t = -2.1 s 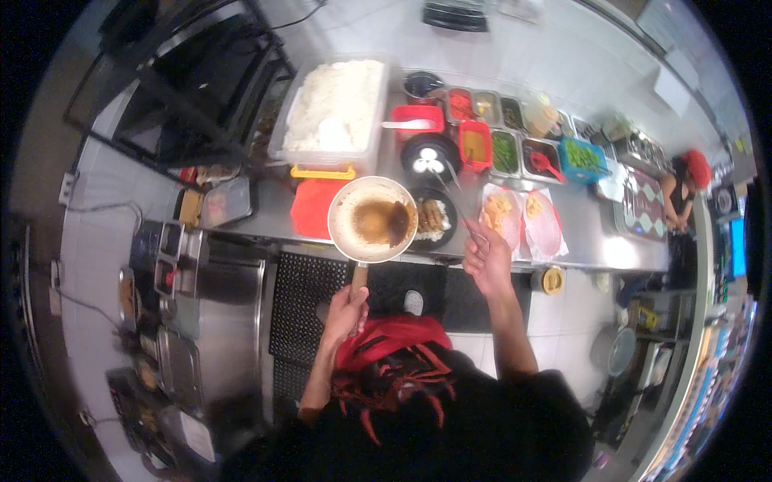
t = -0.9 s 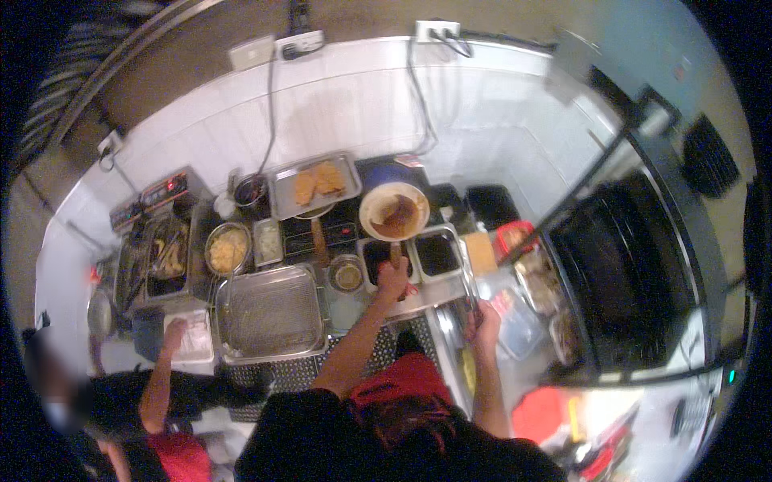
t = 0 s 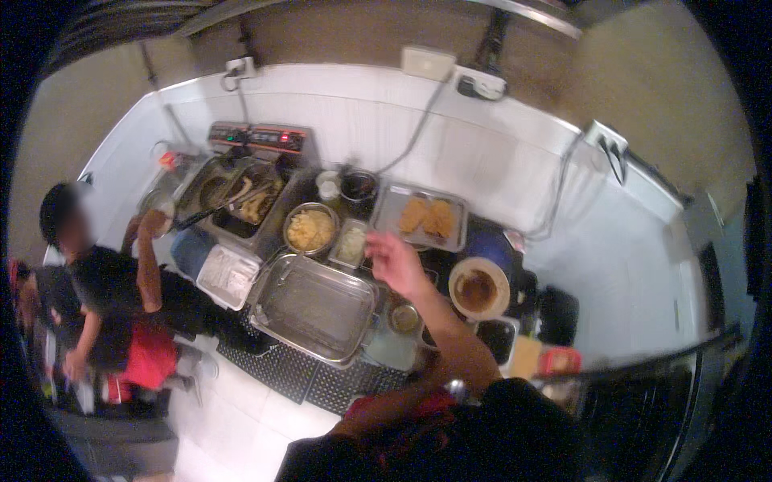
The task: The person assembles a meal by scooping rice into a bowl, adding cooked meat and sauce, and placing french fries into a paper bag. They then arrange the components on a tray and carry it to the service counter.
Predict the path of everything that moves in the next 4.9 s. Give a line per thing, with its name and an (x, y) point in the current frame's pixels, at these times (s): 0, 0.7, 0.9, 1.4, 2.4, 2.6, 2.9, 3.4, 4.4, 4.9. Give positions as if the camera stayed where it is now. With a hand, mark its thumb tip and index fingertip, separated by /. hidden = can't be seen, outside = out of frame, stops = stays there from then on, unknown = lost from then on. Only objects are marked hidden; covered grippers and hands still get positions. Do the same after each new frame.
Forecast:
left hand: (468, 349)/(457, 344) (388, 443)/(396, 436) (379, 463)/(389, 452) outside outside outside outside outside/(359, 481) (344, 481)/(341, 480) outside
right hand: (386, 235)/(371, 240) outside outside unknown

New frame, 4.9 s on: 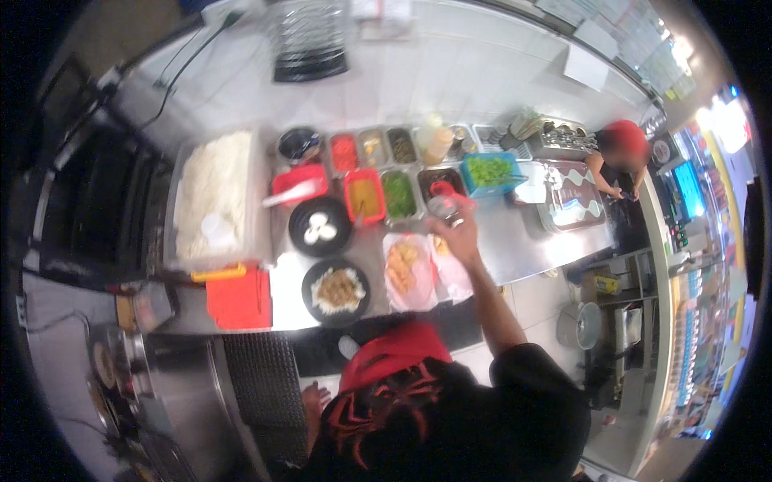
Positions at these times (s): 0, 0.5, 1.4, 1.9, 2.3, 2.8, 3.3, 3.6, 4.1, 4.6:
metal seasoning shaker: (444, 210) (464, 151) hidden hidden hidden hidden (461, 152) stops
metal seasoning shaker: hidden hidden (488, 153) (387, 271) (359, 281) (330, 293) (460, 197) (485, 127) (472, 131) (468, 134)
left hand: (314, 378)/(317, 380) (340, 376)/(350, 380) (354, 397)/(346, 395) (314, 381)/(316, 382) (312, 401)/(317, 400) (316, 400)/(321, 400) (322, 388)/(316, 389) (315, 376)/(326, 374) (362, 405)/(363, 407) (326, 383)/(328, 384)
right hand: (432, 222)/(448, 204) (454, 163)/(461, 152) (487, 160)/(488, 149) (393, 283)/(386, 253) (374, 284)/(354, 263) (347, 296)/(328, 271) (445, 204)/(458, 189) (472, 132)/(489, 126) (459, 143)/(465, 140) (403, 209)/(406, 204)

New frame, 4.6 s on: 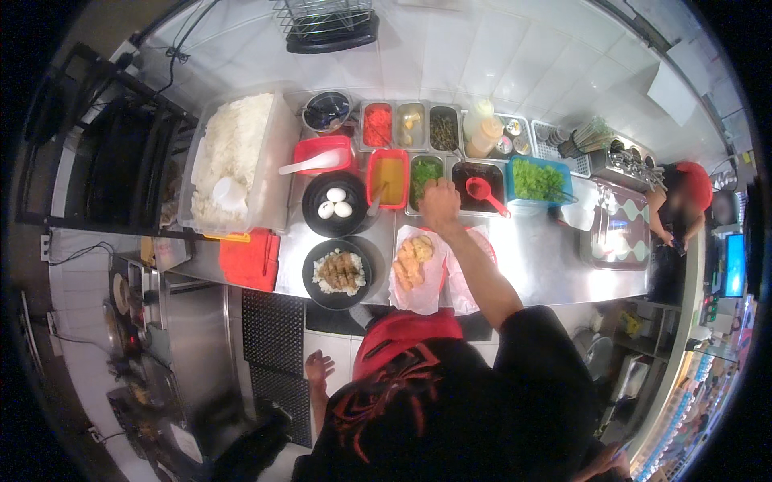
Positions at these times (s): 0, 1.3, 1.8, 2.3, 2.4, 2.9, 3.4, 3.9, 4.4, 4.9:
small metal garnish tongs: hidden (446, 184) (446, 189) (445, 196) (445, 193) (446, 190) (444, 192) (381, 240) (355, 263) (444, 193)
left hand: (319, 351)/(322, 351) (342, 365)/(332, 362) (324, 356)/(326, 357) (337, 365)/(331, 367) (335, 364)/(330, 367) (337, 364)/(330, 364) (338, 365)/(330, 365) (327, 357)/(330, 356) (339, 370)/(338, 370) (331, 366)/(332, 368)
right hand: (428, 198)/(434, 192) (451, 182)/(454, 183) (452, 194)/(457, 194) (452, 193)/(456, 195) (452, 194)/(457, 195) (453, 195)/(458, 194) (451, 193)/(456, 193) (386, 244)/(386, 235) (364, 265)/(363, 253) (450, 196)/(461, 195)

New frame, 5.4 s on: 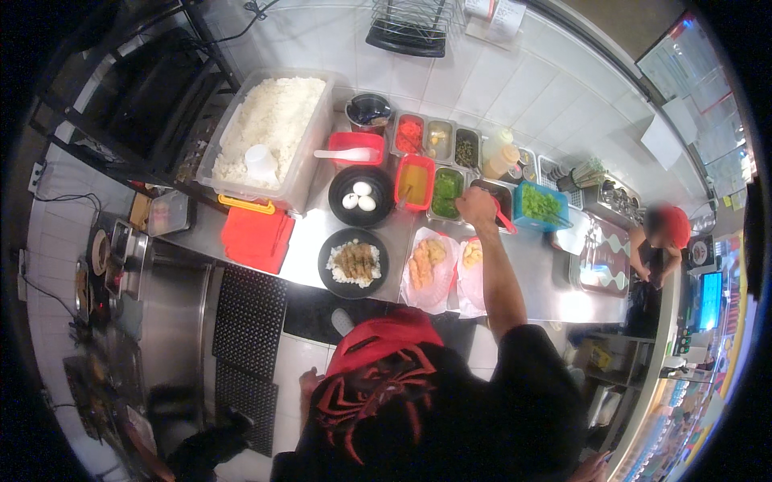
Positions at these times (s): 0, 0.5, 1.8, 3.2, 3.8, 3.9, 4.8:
small dark garnish tongs: hidden hidden hidden (432, 138) (365, 242) stops
left hand: (322, 367)/(321, 369) (315, 363)/(317, 366) (306, 358)/(310, 360) (320, 376)/(325, 380) (300, 354)/(302, 356) (296, 351)/(299, 353) (313, 365)/(316, 366)
right hand: (461, 200)/(467, 201) (472, 203)/(475, 201) (441, 180)/(452, 175) (432, 135)/(435, 137) (384, 246)/(383, 237) (378, 251)/(377, 242) (376, 248)/(375, 246)

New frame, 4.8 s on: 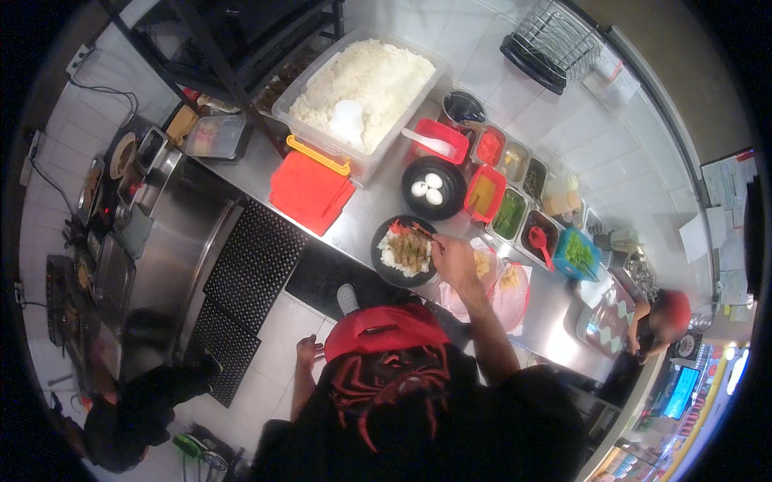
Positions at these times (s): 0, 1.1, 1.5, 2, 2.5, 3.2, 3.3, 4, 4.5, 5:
black bowl of rice and meat: (405, 251) (405, 251) (405, 251) (402, 250) (453, 271) (619, 321) (618, 319) (627, 315) stops
small dark garnish tongs: (421, 233) (422, 224) (499, 157) hidden hidden hidden hidden hidden hidden hidden
left hand: (313, 335)/(314, 337) (313, 339)/(315, 341) (309, 341)/(311, 343) (300, 327)/(304, 330) (282, 294)/(286, 300) (382, 302)/(377, 306) (382, 307)/(377, 311) (345, 363)/(338, 363) (302, 375)/(303, 374) (264, 368)/(267, 367)
right hand: (435, 244)/(434, 241) (441, 231)/(443, 224) (497, 155)/(503, 162) (409, 277)/(408, 281) (464, 301)/(456, 295) (612, 337)/(606, 333) (613, 335)/(607, 331) (580, 313)/(576, 311) (521, 323)/(525, 323) (499, 328)/(488, 334)

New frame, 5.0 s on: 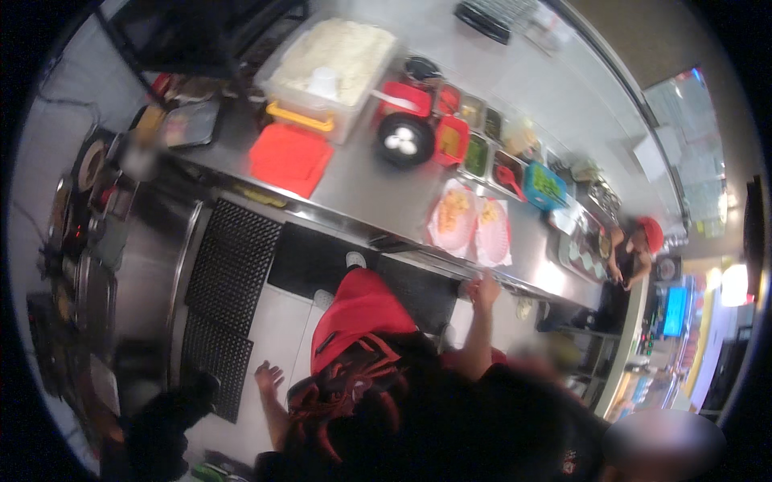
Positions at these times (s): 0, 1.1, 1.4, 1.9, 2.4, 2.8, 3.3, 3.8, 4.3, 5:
paper-lined red basket of tempura: (454, 218) (454, 218) (453, 216) (377, 221) (135, 298) (107, 345) (85, 343) (79, 347) (75, 355) (71, 352)
metal frying tongs: hidden hidden hidden hidden hidden hidden (51, 360) (48, 336) (48, 332) hidden
piece of fried tempura: hidden hidden hidden hidden hidden hidden hidden hidden (59, 342) (39, 345)
left hand: (266, 361)/(268, 360) (232, 338)/(241, 335) (224, 322)/(233, 321) (237, 293)/(237, 283) (175, 318)/(165, 300) (143, 351)/(143, 351) (114, 341)/(120, 346) (101, 343)/(108, 345) (95, 350)/(100, 354) (90, 343)/(89, 348)
right hand: (488, 266)/(479, 274) (491, 266)/(481, 274) (450, 249)/(449, 250) (396, 260)/(393, 259) (176, 302)/(179, 301) (106, 292)/(112, 297) (53, 361)/(50, 355) (42, 339)/(42, 330) (41, 341)/(40, 332) unknown

